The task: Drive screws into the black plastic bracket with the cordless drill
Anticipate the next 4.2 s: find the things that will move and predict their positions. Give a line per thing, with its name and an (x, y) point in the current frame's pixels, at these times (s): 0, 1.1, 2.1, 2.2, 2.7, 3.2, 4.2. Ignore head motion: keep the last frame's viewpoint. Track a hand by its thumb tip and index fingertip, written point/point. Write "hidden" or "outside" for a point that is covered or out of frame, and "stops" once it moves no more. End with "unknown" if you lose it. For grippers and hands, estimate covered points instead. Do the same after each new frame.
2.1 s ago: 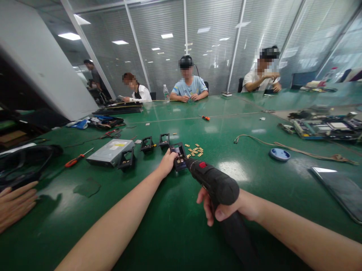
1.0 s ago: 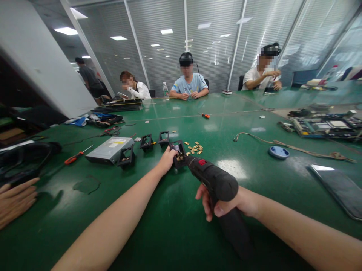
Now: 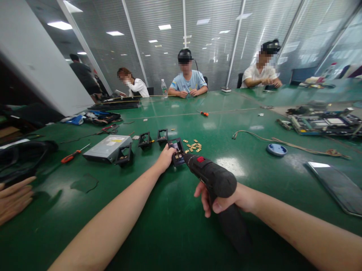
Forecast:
black cordless drill with red switch: (217, 184) (217, 183) (219, 183) (218, 183) (220, 181) (221, 181) (228, 193)
left hand: (175, 149)/(176, 146) (176, 149)/(176, 145) (176, 149)/(176, 147) (176, 150)/(176, 147) (178, 150)/(177, 146) (175, 140)/(179, 144) (176, 146)/(178, 147)
right hand: (214, 217)/(197, 198) (215, 218)/(197, 198) (214, 216)/(197, 196) (214, 216)/(197, 197) (215, 217)/(198, 197) (216, 217)/(199, 198) (211, 206)/(201, 211)

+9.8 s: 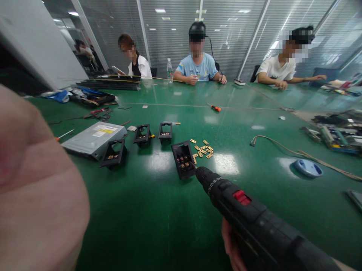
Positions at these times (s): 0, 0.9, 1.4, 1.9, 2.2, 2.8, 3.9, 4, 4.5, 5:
black cordless drill with red switch: hidden hidden hidden (256, 231) (254, 230) (249, 223) (243, 221) (241, 223) (246, 221) (249, 222)
black plastic bracket: (184, 160) (182, 161) (180, 160) (181, 158) (182, 155) (180, 154) stops

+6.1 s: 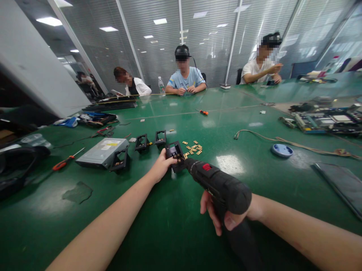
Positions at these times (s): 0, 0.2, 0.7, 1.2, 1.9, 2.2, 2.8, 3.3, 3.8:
right hand: (228, 238)/(202, 214) (229, 238)/(202, 214) (227, 239)/(201, 213) (228, 239)/(201, 212) (232, 247)/(202, 214) (226, 238)/(202, 214) (220, 234)/(200, 216) (231, 244)/(202, 214) (230, 242)/(202, 214)

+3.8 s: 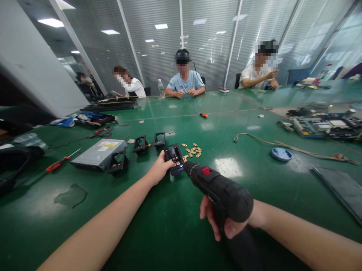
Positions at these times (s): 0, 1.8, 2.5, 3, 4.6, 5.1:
left hand: (175, 163)/(174, 153) (175, 155)/(175, 149) (174, 162)/(173, 152) stops
right hand: (231, 250)/(201, 219) (229, 249)/(202, 218) (232, 250)/(201, 219) (232, 250)/(202, 218) (232, 251)/(201, 220) (225, 245)/(200, 221)

